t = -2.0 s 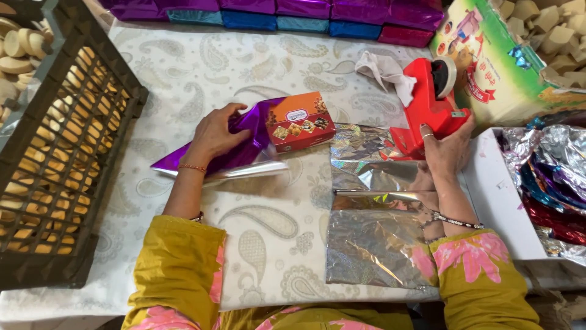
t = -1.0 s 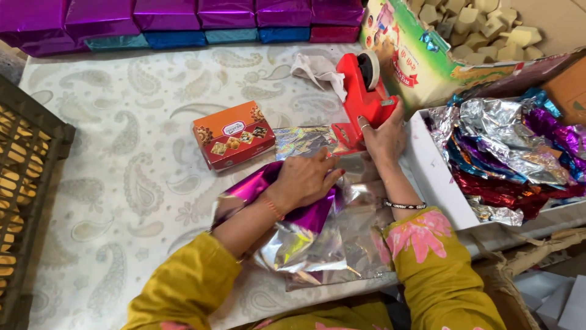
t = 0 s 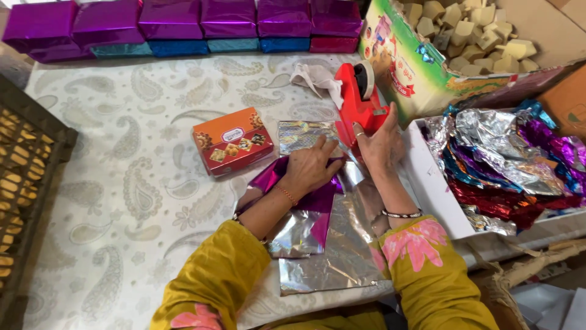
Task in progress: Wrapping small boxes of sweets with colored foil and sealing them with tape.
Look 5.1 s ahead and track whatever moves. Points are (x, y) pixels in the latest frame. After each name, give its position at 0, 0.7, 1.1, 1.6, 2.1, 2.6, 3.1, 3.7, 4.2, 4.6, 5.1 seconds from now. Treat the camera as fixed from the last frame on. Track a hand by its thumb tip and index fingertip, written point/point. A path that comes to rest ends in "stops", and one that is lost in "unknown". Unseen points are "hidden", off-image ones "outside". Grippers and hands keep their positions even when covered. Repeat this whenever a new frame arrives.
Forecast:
purple and silver foil sheet: (295, 209) (181, 215) (181, 221) (183, 219) (182, 224) (186, 235) (204, 250) (216, 265) (241, 264) (248, 253) (254, 249)
purple and silver foil sheet: (341, 220) (341, 220) (341, 220) (341, 220) (341, 220) (380, 196) (330, 204) (323, 203) (327, 202) (314, 203) (299, 197)
left hand: (341, 163)/(332, 146) (181, 151)/(178, 150) (186, 154)/(181, 151) (185, 154)/(181, 150) (186, 155)/(179, 149) (217, 169)/(215, 159) (250, 209)/(260, 191) (264, 227)/(282, 210) (312, 231)/(313, 221) (302, 209)/(298, 193) (297, 198)/(290, 172)
right hand: (354, 128)/(395, 103) (351, 123)/(375, 103) (297, 139)/(299, 132) (381, 103)/(377, 99) (406, 161)/(422, 141) (398, 178)/(403, 153) (289, 250)/(285, 222) (323, 225)/(326, 221) (314, 234)/(295, 200) (326, 194)/(319, 177) (362, 130)/(408, 107)

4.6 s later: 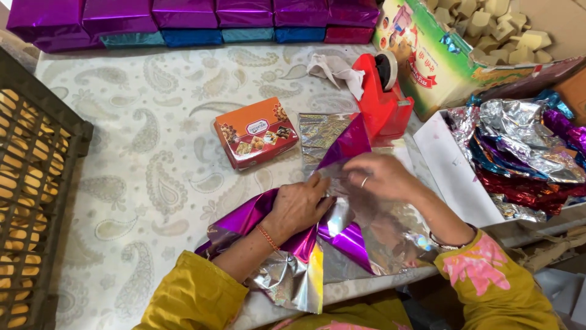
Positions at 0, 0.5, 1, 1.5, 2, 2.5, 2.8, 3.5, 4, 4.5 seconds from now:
purple and silver foil sheet: (279, 248) (282, 244) (284, 245) (284, 246) (287, 246) (289, 244) stops
orange sweet box: (256, 133) (256, 133) (256, 133) (256, 133) (256, 133) (256, 133) (256, 133) (268, 119) (301, 95) (308, 100)
red tape dispenser: (382, 94) (382, 94) (379, 97) (372, 97) (369, 103) (367, 103) (377, 104) stops
left hand: (332, 202)/(326, 187) (324, 192)/(316, 165) (324, 194)/(315, 168) (323, 195)/(317, 169) (323, 194)/(317, 168) (324, 192)/(312, 168) (326, 192)/(312, 172) (326, 191)/(313, 174) (326, 191)/(317, 171) (322, 185)/(313, 176)
right hand: (354, 187)/(346, 170) (384, 123)/(430, 99) (378, 120)/(410, 99) (366, 117)/(398, 90) (364, 127)/(395, 99) (349, 107)/(367, 72) (289, 113)/(295, 91) (263, 149)/(257, 113) (286, 119)/(293, 86) (330, 125)/(334, 119)

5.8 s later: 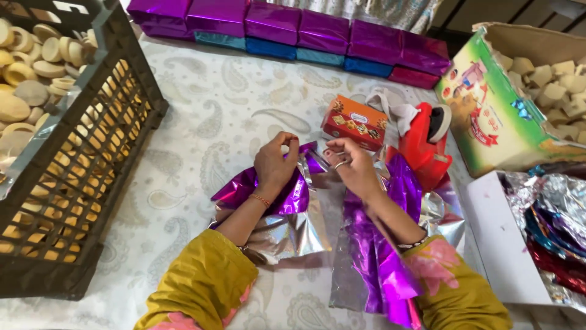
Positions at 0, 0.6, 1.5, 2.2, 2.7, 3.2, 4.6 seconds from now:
purple and silver foil sheet: (275, 204) (276, 198) (288, 195) (305, 201) (303, 197) (291, 193) (286, 194)
left hand: (295, 139)/(293, 138) (309, 135)/(309, 134) (318, 149)/(326, 130) (283, 144)/(284, 146) (276, 152)/(283, 134) (280, 139)/(276, 136) (258, 142)/(261, 136)
right hand: (325, 157)/(326, 149) (342, 153)/(339, 155) (338, 159)/(337, 158) (344, 157)/(354, 141) (342, 159)/(344, 148) (331, 171)/(341, 156) (308, 189)/(305, 169)

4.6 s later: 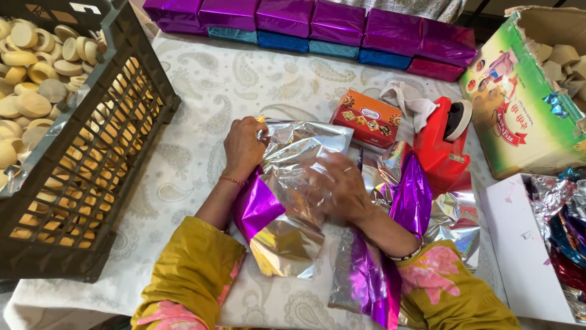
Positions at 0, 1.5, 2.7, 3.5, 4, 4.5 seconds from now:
purple and silver foil sheet: (288, 192) (284, 162) (266, 166) (270, 179) (263, 179) (269, 179)
left hand: (263, 140)/(267, 134) (270, 149)/(250, 131) (256, 135)/(248, 123) (298, 170)/(286, 129) (299, 171)/(298, 144) (300, 173)/(297, 142)
right hand: (308, 189)/(305, 168) (315, 186)/(317, 174) (314, 188)/(323, 178) (324, 176)/(326, 162) (309, 164)/(310, 155) (306, 176)/(302, 155)

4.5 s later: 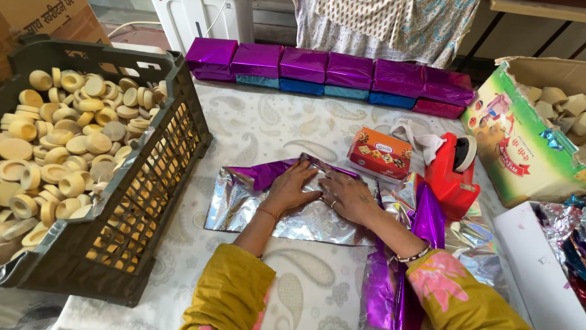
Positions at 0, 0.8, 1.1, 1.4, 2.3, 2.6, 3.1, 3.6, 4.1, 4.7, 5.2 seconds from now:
purple and silver foil sheet: (291, 204) (293, 196) (295, 194) (293, 197) (313, 200) (312, 201) (314, 204) (331, 192) (334, 190) stops
orange sweet box: (381, 155) (381, 155) (381, 155) (381, 155) (381, 155) (381, 155) (381, 155) (378, 150) (376, 148) (369, 146) (367, 148)
left hand: (319, 197)/(315, 169) (280, 164)/(276, 154) (318, 180)/(317, 174) (312, 186)/(311, 157) (305, 159)/(306, 156) (311, 163)/(311, 155) (324, 170)/(324, 163) (338, 182)/(337, 163) (329, 183)/(327, 163) (300, 215)/(300, 195) (339, 165)/(338, 149)
right hand: (326, 200)/(321, 181) (326, 199)/(325, 180) (326, 200)/(325, 180) (325, 200)/(324, 180) (328, 203)/(326, 182) (328, 202)/(328, 181) (331, 195)/(332, 176) (394, 148)/(406, 137) (389, 153)/(411, 139) (382, 158)/(408, 137) (385, 152)/(398, 144)

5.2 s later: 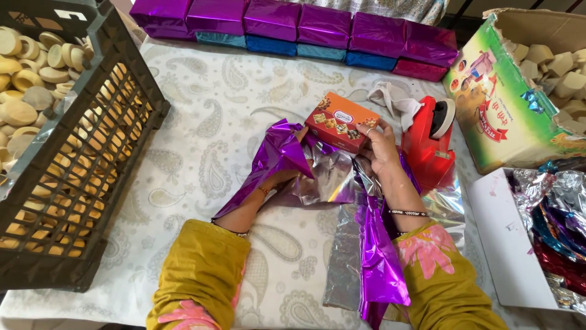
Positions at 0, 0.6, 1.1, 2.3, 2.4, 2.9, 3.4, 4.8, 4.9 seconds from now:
purple and silver foil sheet: (298, 169) (286, 169) (273, 176) (267, 171) (267, 172) (271, 159) stops
orange sweet box: (342, 123) (322, 120) (319, 137) (291, 133) (285, 139) (288, 149) (286, 152) (281, 138) (281, 138)
left hand: (309, 143)/(309, 125) (283, 124)/(288, 118) (252, 107)/(273, 106) (256, 108)/(278, 118) (253, 106)/(276, 114) (274, 128)/(275, 115) (258, 119)/(259, 109) (260, 160)/(239, 131) (246, 154)/(231, 123)
right hand: (360, 127)/(374, 118) (354, 124)/(357, 106) (337, 137)/(349, 119) (306, 157)/(309, 134) (299, 164)/(294, 149) (288, 186)/(268, 174) (289, 184)/(276, 163) (295, 171)/(271, 149) (296, 171)/(272, 149)

